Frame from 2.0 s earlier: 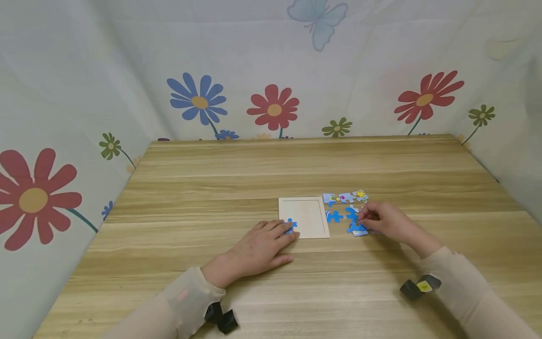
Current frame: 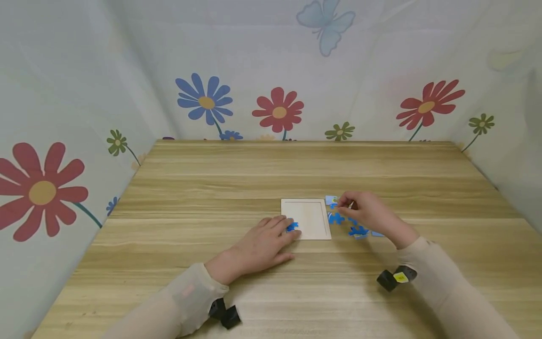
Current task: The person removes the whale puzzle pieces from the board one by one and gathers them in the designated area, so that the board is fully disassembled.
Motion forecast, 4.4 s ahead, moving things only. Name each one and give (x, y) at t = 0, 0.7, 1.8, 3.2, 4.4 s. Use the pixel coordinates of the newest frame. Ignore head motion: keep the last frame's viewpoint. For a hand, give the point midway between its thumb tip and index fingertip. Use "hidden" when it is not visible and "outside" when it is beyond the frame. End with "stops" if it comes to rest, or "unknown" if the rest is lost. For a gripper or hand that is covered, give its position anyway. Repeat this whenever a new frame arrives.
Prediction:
blue whale corner puzzle piece: (292, 227) (292, 227) (291, 227) (297, 224) (328, 220)
left hand: (291, 242) (282, 227) stops
right hand: (332, 209) (316, 210) (288, 219) (293, 214) (323, 211)

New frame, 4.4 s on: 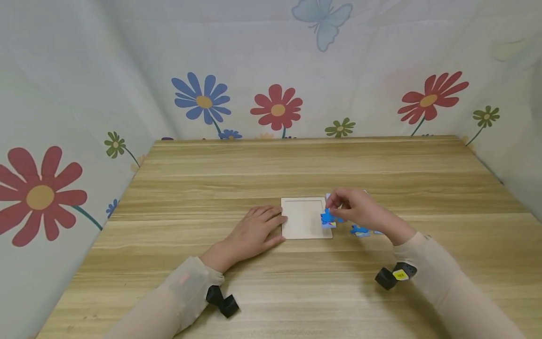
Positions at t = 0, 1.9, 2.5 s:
blue whale corner puzzle piece: (328, 219) (339, 233) (339, 234)
right hand: (322, 210) (332, 224) (331, 224)

